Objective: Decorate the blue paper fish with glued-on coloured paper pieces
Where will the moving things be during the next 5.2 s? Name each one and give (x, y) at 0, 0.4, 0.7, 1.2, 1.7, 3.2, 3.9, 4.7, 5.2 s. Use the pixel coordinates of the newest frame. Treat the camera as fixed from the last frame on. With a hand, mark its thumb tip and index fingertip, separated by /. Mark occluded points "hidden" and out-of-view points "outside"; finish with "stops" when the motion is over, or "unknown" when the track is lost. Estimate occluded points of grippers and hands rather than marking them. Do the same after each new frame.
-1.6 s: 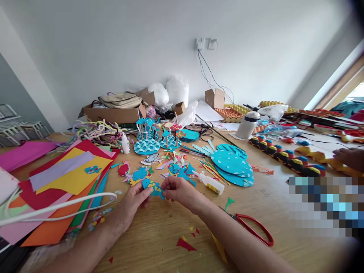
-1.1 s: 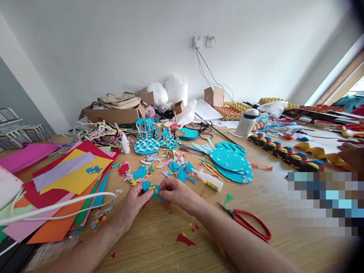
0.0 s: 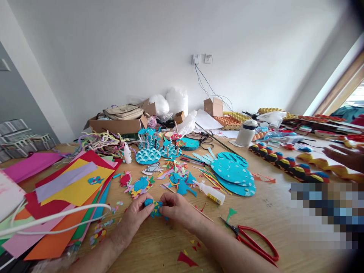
blue paper fish with yellow triangles: (155, 208) (155, 207) (155, 207) (155, 208) (156, 207) (156, 206) (155, 206) (157, 199) (158, 200)
left hand: (155, 204)/(153, 208) (155, 203)/(153, 208) (157, 202)/(152, 208) (155, 201)/(152, 209) (156, 201)/(153, 209) (155, 199)/(153, 206) (153, 201)/(152, 207) (155, 192)/(153, 196) (156, 193)/(154, 199)
right hand: (162, 211)/(162, 210) (163, 212)/(162, 210) (163, 212)/(162, 211) (163, 212)/(161, 212) (164, 212)/(162, 211) (165, 211)/(164, 210) (165, 211)/(164, 210) (165, 203)/(165, 202) (166, 202)/(166, 202)

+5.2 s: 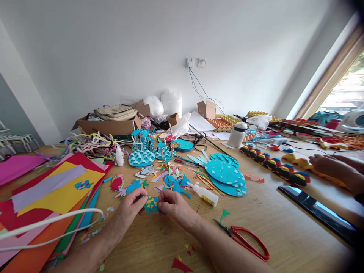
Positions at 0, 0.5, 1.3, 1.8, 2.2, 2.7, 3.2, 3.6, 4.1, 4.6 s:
blue paper fish with yellow triangles: (151, 204) (151, 202) (154, 209) (155, 210) (153, 205) (152, 203) (147, 206) (142, 204) (90, 181) (73, 192)
left hand: (150, 197)/(147, 203) (145, 194)/(148, 197) (152, 203)/(151, 209) (153, 205)/(151, 210) (151, 201)/(149, 207) (152, 203)/(149, 208) (146, 203)/(145, 206) (142, 218)/(140, 220) (174, 248)/(176, 255) unknown
right hand: (159, 206)/(159, 205) (159, 205)/(160, 204) (158, 205)/(159, 205) (158, 206)/(159, 206) (158, 204)/(159, 206) (159, 205)/(160, 205) (159, 208)/(159, 209) (153, 203)/(156, 206) (101, 180)/(105, 181) (84, 190)/(89, 186)

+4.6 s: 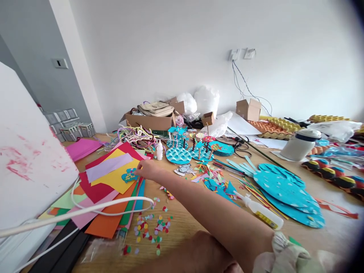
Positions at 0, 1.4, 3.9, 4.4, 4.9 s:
plain blue paper fish: (175, 184) (175, 184) (175, 184) (174, 183) (179, 170)
right hand: (135, 176)/(140, 174) (197, 183)/(191, 176) (182, 185)/(177, 177) (178, 184)/(173, 180) (185, 173)/(181, 172)

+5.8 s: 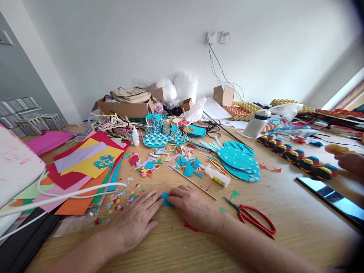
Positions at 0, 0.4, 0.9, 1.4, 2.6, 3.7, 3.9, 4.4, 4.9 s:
glue bottle with yellow label: (218, 177) (219, 173) (219, 167) (193, 190) (205, 175) (171, 184) (170, 185) (168, 186) (167, 189)
left hand: (152, 221)/(165, 202) (157, 222)/(169, 205) (148, 195)/(158, 189) (175, 199)/(176, 183) (142, 202)/(157, 203) (155, 226)/(167, 210) stops
right hand: (176, 208)/(167, 206) (202, 180)/(197, 177) (218, 173)/(219, 168) (194, 200)/(189, 192) (202, 175)/(202, 170) (165, 191)/(169, 187) (165, 193)/(169, 188) (162, 193)/(167, 191) (160, 196)/(166, 194)

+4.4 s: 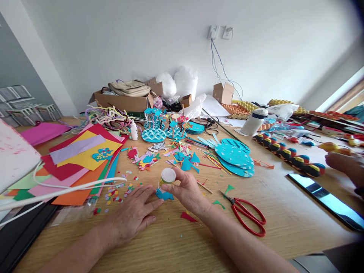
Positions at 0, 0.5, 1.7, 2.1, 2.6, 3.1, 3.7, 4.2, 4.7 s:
right hand: (160, 185)/(165, 183) (158, 187)/(164, 186) (161, 188)/(167, 184) (161, 188)/(168, 183) (160, 186)/(167, 181) (164, 182)/(169, 175) (161, 186)/(166, 180) (161, 185)/(166, 180) (163, 183)/(169, 178)

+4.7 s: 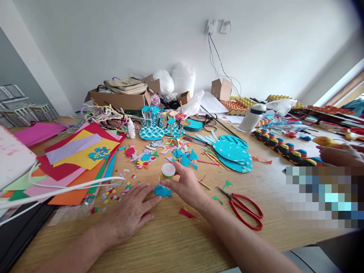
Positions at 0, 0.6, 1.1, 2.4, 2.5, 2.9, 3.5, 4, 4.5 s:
left hand: (150, 212)/(162, 199) (150, 212)/(162, 199) (150, 212)/(162, 199) (144, 201)/(157, 194) (144, 199)/(157, 193) (143, 198)/(157, 192) (143, 198)/(156, 193) (144, 196)/(159, 194) (152, 201)/(163, 198)
right hand: (161, 180)/(167, 176) (161, 181)/(168, 179) (159, 182)/(164, 177) (158, 187)/(164, 182) (158, 187)/(163, 182) (157, 187)/(163, 182) (160, 185)/(166, 180) (163, 181)/(168, 173) (163, 180)/(167, 172)

